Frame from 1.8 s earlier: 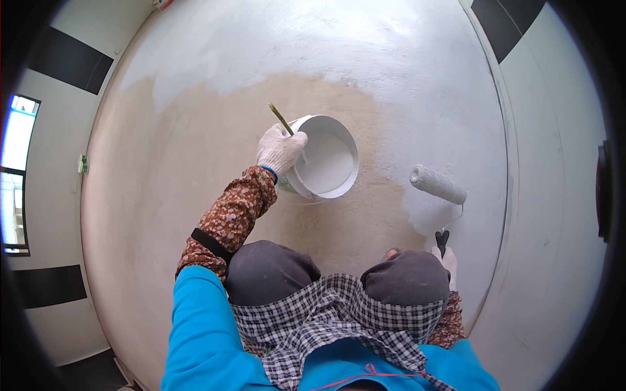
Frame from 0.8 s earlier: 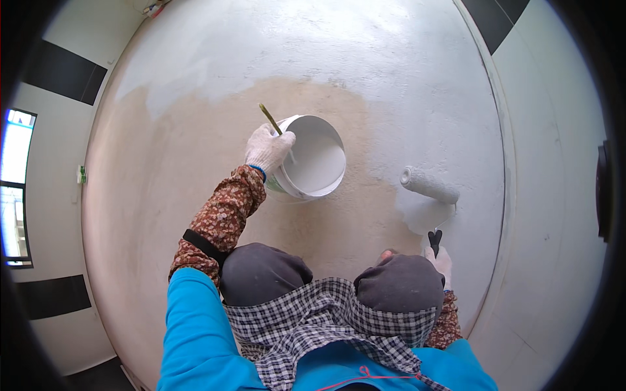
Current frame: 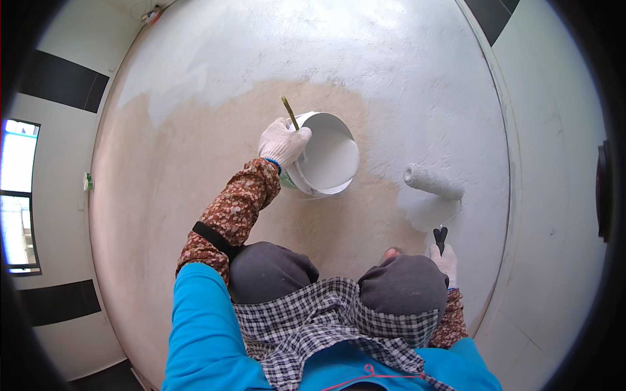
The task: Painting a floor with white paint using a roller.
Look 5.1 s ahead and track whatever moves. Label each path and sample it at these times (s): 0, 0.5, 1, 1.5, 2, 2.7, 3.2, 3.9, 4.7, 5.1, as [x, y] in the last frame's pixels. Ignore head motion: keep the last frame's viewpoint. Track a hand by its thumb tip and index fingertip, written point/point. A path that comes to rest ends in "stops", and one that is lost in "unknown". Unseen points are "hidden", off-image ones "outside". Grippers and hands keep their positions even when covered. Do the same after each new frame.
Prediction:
white and green paint bucket: [321, 155] [312, 155] [305, 156] [265, 170] [225, 192] [219, 246] [226, 250] [225, 178] [237, 204] [249, 211]
paint roller with black handle: [434, 183] [436, 181] [465, 188] [468, 207] [470, 233] [444, 247] [439, 238] [343, 113] [467, 233] [458, 262]
thin paintbrush with olive handle: [295, 123] [285, 126] [279, 127] [240, 151] [200, 183] [199, 268] [202, 270] [196, 185] [210, 216] [225, 227]
left hand: [308, 132]/[299, 129] [296, 134]/[288, 132] [288, 137]/[281, 138] [246, 156]/[240, 158] [203, 185]/[201, 192] [186, 267]/[190, 266] [188, 265]/[195, 269] [192, 192]/[199, 209] [202, 215]/[204, 225] [209, 239]/[219, 253]
right hand: [434, 246]/[437, 249] [438, 243]/[440, 247] [466, 242]/[467, 249] [467, 250]/[468, 258] [472, 269]/[473, 277] [463, 281]/[469, 283] [466, 269]/[474, 270] [373, 123]/[381, 127] [483, 261]/[489, 270] [456, 300]/[458, 307]

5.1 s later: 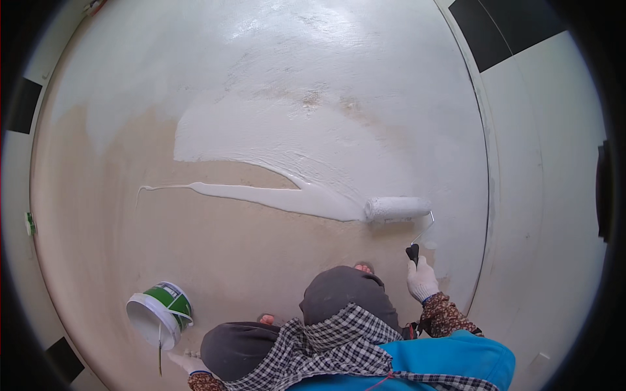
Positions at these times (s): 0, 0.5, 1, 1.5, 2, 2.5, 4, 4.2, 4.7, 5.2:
paint roller with black handle: [398, 209] [395, 80] [386, 195] [324, 59] [367, 159] [365, 104] [320, 145] [337, 168] [275, 108] [170, 76]
left hand: [166, 351]/[181, 344] [222, 333]/[217, 328] [259, 308]/[250, 320] [261, 317]/[256, 330] [262, 317]/[254, 328] [258, 331]/[253, 341] [250, 295]/[246, 296] [239, 266]/[237, 268] [218, 265]/[217, 272] [189, 310]/[196, 320]
right hand: [413, 261]/[419, 260] [397, 117]/[401, 121] [403, 246]/[412, 245] [344, 104]/[351, 104] [402, 203]/[412, 200] [391, 148]/[400, 149] [362, 182]/[376, 180] [381, 210]/[395, 206] [333, 130]/[344, 124] [213, 77]/[226, 71]

